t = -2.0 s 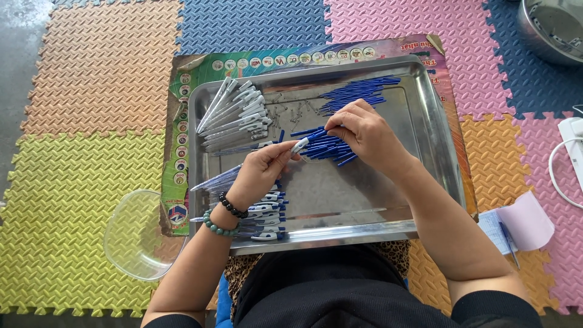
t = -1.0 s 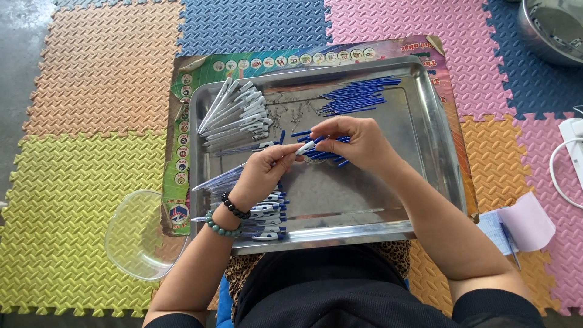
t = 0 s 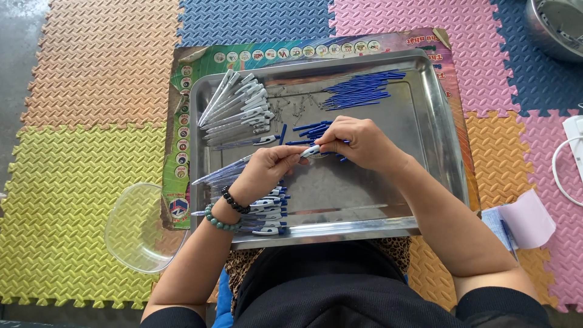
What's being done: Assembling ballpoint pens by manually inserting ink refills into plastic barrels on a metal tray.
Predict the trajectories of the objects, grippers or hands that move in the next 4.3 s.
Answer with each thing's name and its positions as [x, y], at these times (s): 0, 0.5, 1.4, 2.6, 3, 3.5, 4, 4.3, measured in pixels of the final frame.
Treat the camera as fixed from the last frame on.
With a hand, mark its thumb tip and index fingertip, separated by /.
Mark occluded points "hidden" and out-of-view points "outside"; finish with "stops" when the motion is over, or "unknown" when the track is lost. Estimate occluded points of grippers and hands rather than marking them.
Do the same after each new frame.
clear pen barrel with white clip: [297, 159] [295, 158] [235, 142] hidden hidden hidden hidden hidden
clear pen barrel with white clip: [244, 143] [244, 143] [244, 143] [253, 134] [285, 142] [297, 153] [293, 150] [293, 150]
left hand: [294, 158]/[306, 149] [293, 157]/[305, 148] [241, 140]/[248, 135] [261, 137]/[261, 127] [288, 146]/[292, 132] [299, 149]/[300, 131] [297, 149]/[296, 133] [296, 150]/[296, 133]
right hand: [320, 146]/[320, 146] [316, 140]/[321, 152] [323, 120]/[322, 122] [322, 123]/[319, 118] [322, 129]/[318, 126] [348, 102]/[344, 97] [357, 104]/[363, 101] [359, 104]/[366, 102]

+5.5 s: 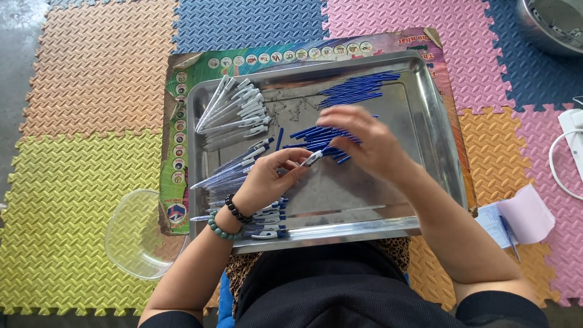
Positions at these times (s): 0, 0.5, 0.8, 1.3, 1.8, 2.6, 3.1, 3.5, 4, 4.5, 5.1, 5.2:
clear pen barrel with white clip: [300, 167] [298, 166] [296, 165] [300, 169] [301, 168] [303, 166] [279, 152] [236, 152] [242, 155] [242, 155] hidden hidden
clear pen barrel with white clip: hidden hidden hidden hidden hidden hidden hidden hidden hidden [235, 134] [288, 140] [291, 142]
blue pen plunger: hidden [337, 148] [326, 144] [325, 150] [324, 149] [322, 146] hidden hidden hidden hidden hidden hidden
left hand: [305, 172]/[310, 152] [304, 172]/[309, 151] [303, 169]/[308, 149] [304, 174]/[310, 153] [305, 173]/[310, 152] [300, 181]/[306, 154] [276, 163]/[288, 142] [232, 157]/[244, 143] [246, 152]/[251, 144] [230, 135]/[230, 129] [289, 142]/[291, 127] [290, 144]/[293, 129]
right hand: [329, 142]/[320, 129] [344, 150]/[342, 146] [338, 144]/[333, 139] [335, 146]/[333, 137] [331, 145]/[330, 142] [325, 144]/[322, 145] [327, 133]/[319, 115] [307, 117]/[308, 114] [305, 110]/[307, 109] [321, 103]/[310, 98] [323, 111]/[313, 88] [321, 115]/[313, 91]

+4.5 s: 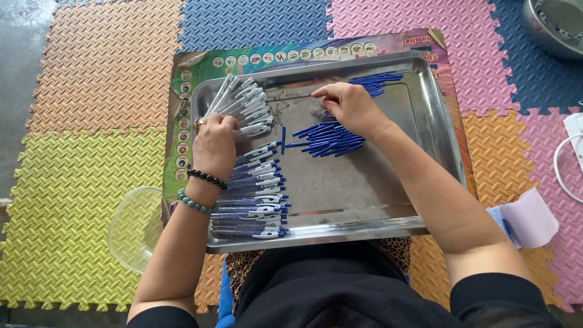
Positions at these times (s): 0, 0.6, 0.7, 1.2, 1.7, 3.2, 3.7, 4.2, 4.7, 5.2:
clear pen barrel with white clip: [239, 134] [292, 140] [295, 143] [301, 146] [303, 147] [304, 149] [303, 151] [305, 156] [308, 167] [308, 165]
left hand: [234, 135]/[234, 129] [293, 142]/[295, 127] [294, 144]/[297, 129] [300, 148]/[304, 133] [302, 150]/[306, 133] [303, 151]/[309, 134] [302, 152]/[306, 129] [305, 157]/[310, 136] [311, 164]/[319, 148] [310, 163]/[318, 146]
right hand: [325, 103]/[314, 99] [328, 111]/[317, 88] [325, 116]/[318, 91] [317, 130]/[307, 110] [319, 134]/[306, 109] [322, 116]/[322, 107] [371, 117]/[371, 113] [366, 104]/[366, 102] [367, 104]/[360, 105] [344, 125]/[340, 121]

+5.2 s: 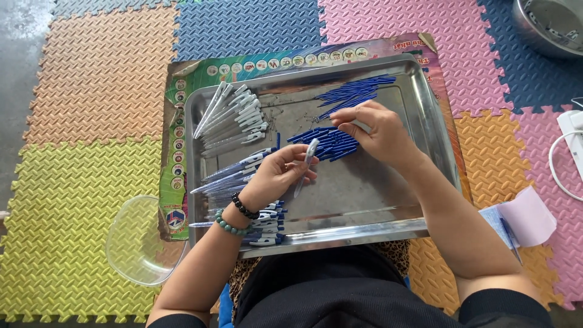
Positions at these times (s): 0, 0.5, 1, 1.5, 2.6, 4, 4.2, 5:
right hand: [339, 127]/[335, 123] [334, 139]/[331, 135] [339, 132]/[333, 127] [340, 131]/[335, 129] [343, 130]/[336, 134] [327, 142]/[332, 155] [328, 140]/[334, 159] [328, 134]/[332, 158]

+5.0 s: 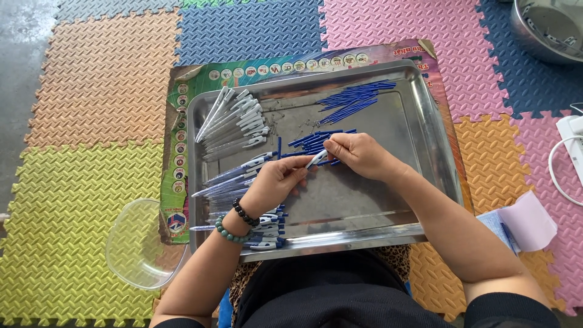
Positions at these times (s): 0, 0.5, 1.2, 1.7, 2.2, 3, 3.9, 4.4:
clear pen barrel with white clip: [303, 169] [253, 150] [236, 163] hidden hidden hidden hidden hidden
clear pen barrel with white clip: hidden hidden hidden [239, 143] [238, 144] [294, 161] [291, 165] [298, 158]
left hand: [303, 173]/[313, 159] [249, 153]/[265, 139] [233, 162]/[244, 157] [232, 149]/[235, 139] [233, 149]/[233, 146] [296, 169]/[299, 149] [294, 166]/[297, 150] [300, 160]/[301, 142]
right hand: [327, 137]/[332, 160] [335, 119]/[333, 120] [323, 122]/[327, 117] [326, 114]/[326, 110] [298, 137]/[300, 135] [319, 135]/[313, 132] [361, 123]/[363, 121] [351, 113]/[346, 113]

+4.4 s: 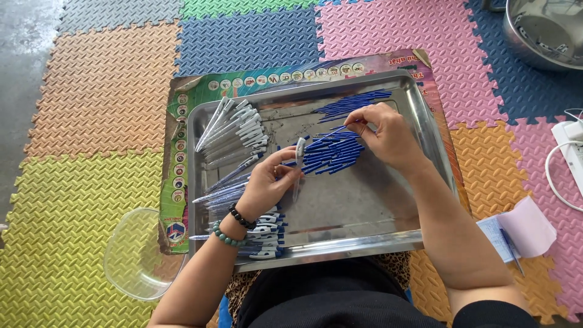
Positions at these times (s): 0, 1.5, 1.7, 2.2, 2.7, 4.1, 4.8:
clear pen barrel with white clip: [298, 168] [288, 167] [288, 168] [289, 172] [296, 178] [286, 170] [291, 173]
blue pen plunger: hidden hidden hidden [309, 146] [314, 152] [317, 152] [318, 159]
left hand: [300, 170]/[302, 152] [287, 169]/[279, 134] [287, 170]/[275, 131] [290, 174]/[286, 142] [298, 184]/[303, 160] [284, 175]/[293, 160] [290, 178]/[300, 163]
right hand: [350, 123]/[345, 123] [319, 160]/[319, 156] [311, 168]/[316, 164] [317, 149]/[313, 145] [317, 149]/[311, 147] [327, 146]/[321, 145] [322, 158]/[316, 157]

